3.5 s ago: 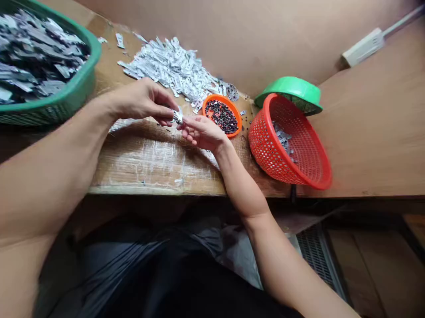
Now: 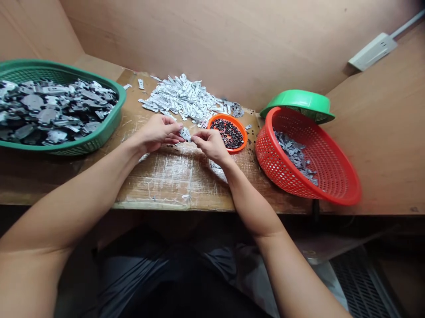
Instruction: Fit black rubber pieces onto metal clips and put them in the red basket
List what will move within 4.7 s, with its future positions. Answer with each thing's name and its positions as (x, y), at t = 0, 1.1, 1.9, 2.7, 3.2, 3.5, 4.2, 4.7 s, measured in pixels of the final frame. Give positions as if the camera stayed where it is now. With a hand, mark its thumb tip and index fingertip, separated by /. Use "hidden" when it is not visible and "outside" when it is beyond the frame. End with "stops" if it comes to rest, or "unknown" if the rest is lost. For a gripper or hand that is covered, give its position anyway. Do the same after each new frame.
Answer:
silver metal clip: (185, 134) (180, 135) (189, 142) (186, 143) (184, 142) (182, 137) (179, 134) (168, 122)
left hand: (191, 128)/(177, 131) (180, 130)/(174, 129) (189, 136)/(184, 137) (185, 133)/(183, 136) (183, 132)/(181, 136) (181, 130)/(180, 134) (179, 127)/(174, 127) (163, 117)/(161, 116)
right hand: (187, 138)/(192, 145) (223, 135)/(220, 136) (181, 133)/(192, 143) (184, 136)/(184, 143) (180, 133)/(188, 143) (175, 137)/(190, 140) (187, 132)/(193, 136) (195, 132)/(197, 137)

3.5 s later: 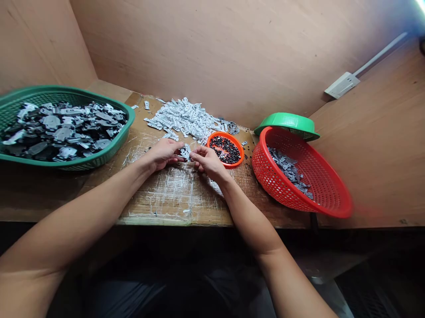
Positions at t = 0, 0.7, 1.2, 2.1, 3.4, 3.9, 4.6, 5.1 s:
silver metal clip: (186, 153) (183, 150) (173, 139) (185, 149) (195, 151) (196, 152) (200, 161) (186, 145)
left hand: (185, 146)/(184, 150) (182, 144)/(179, 144) (168, 134)/(167, 134) (183, 144)/(181, 145) (198, 157)/(191, 160) (194, 150)/(189, 154) (200, 167)/(192, 164) (189, 141)/(180, 138)
right hand: (180, 153)/(193, 156) (190, 148)/(195, 152) (197, 148)/(199, 152) (185, 151)/(192, 151) (188, 149)/(199, 155) (190, 155)/(205, 159) (192, 170)/(203, 166) (208, 149)/(211, 150)

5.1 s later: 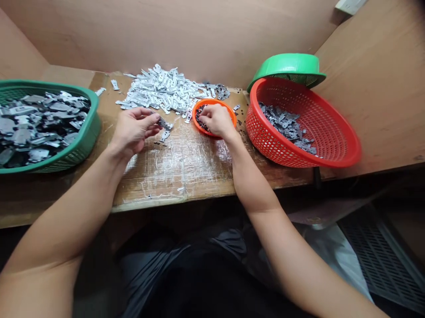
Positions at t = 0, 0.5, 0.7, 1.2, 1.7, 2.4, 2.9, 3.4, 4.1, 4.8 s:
silver metal clip: (165, 125) (167, 134) (170, 134) (169, 133) (169, 132) (169, 130) (168, 131) (171, 133) (174, 134) (146, 118)
left hand: (166, 120)/(155, 118) (167, 130)/(161, 128) (171, 131)/(163, 128) (172, 127)/(162, 127) (172, 128)/(161, 127) (170, 128)/(160, 127) (168, 127)/(160, 126) (175, 126)/(162, 126) (175, 128)/(165, 127) (148, 112)/(134, 111)
right hand: (193, 124)/(196, 124) (206, 125)/(205, 125) (187, 121)/(197, 124) (158, 132)/(178, 137) (175, 122)/(188, 129) (209, 126)/(208, 128) (208, 122)/(209, 122) (154, 130)/(175, 130) (163, 123)/(174, 127) (169, 142)/(174, 145)

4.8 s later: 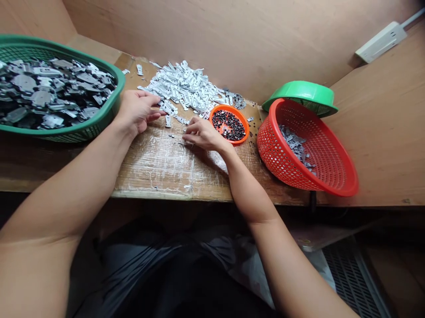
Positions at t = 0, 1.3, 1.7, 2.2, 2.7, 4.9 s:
silver metal clip: (167, 108) (172, 111) (172, 111) (172, 111) (173, 112) (178, 120)
left hand: (170, 102)/(157, 98) (177, 107)/(163, 105) (181, 107)/(163, 105) (183, 108)/(164, 105) (179, 109)/(165, 106) (191, 108)/(178, 122)

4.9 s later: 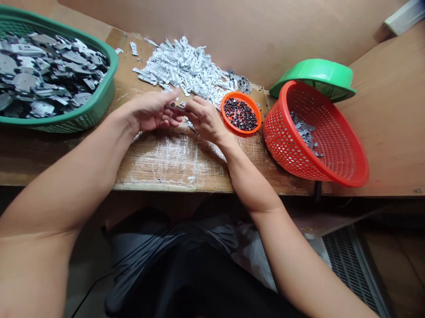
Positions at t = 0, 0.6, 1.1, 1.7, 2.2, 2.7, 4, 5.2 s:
silver metal clip: (178, 107) (189, 112) (189, 102) hidden hidden hidden hidden hidden
silver metal clip: (191, 126) (191, 126) (191, 126) (191, 126) (191, 126) (191, 126) (189, 111) (190, 112)
left hand: (191, 93)/(178, 109) (195, 111)/(184, 115) (193, 111)/(183, 111) (192, 117)/(185, 118) (115, 74)/(98, 71) (82, 40)/(72, 36) (194, 105)/(183, 101) (194, 108)/(185, 104)
right hand: (176, 110)/(187, 115) (182, 114)/(187, 106) (171, 103)/(191, 103) (174, 103)/(196, 119) (206, 91)/(210, 106) (221, 108)/(222, 101) (191, 118)/(193, 114) (198, 121)/(197, 120)

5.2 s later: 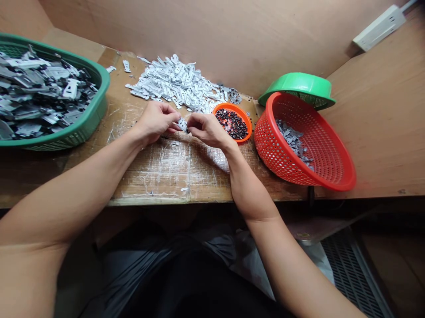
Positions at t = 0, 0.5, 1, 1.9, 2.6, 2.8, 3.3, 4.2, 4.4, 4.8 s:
silver metal clip: (183, 125) (184, 126) (184, 125) (182, 124) (182, 123) (182, 121) (177, 121) (178, 123) (186, 130) (189, 135)
handful of black rubber pieces: hidden hidden hidden hidden hidden (223, 123) (199, 140) stops
left hand: (186, 121)/(177, 118) (186, 122)/(176, 118) (185, 121)/(177, 117) (188, 119)/(177, 115) (179, 119)/(175, 115) (176, 114)/(174, 114) (179, 120)/(171, 112) (181, 120)/(171, 114) (186, 128)/(180, 124) (191, 132)/(184, 127)
right hand: (191, 133)/(190, 132) (191, 135)/(191, 133) (203, 123)/(204, 123) (221, 126)/(218, 125) (220, 123)/(216, 118) (215, 120)/(215, 118) (202, 137)/(200, 137) (191, 137)/(191, 138) (179, 127)/(188, 126) (184, 131)/(189, 127)

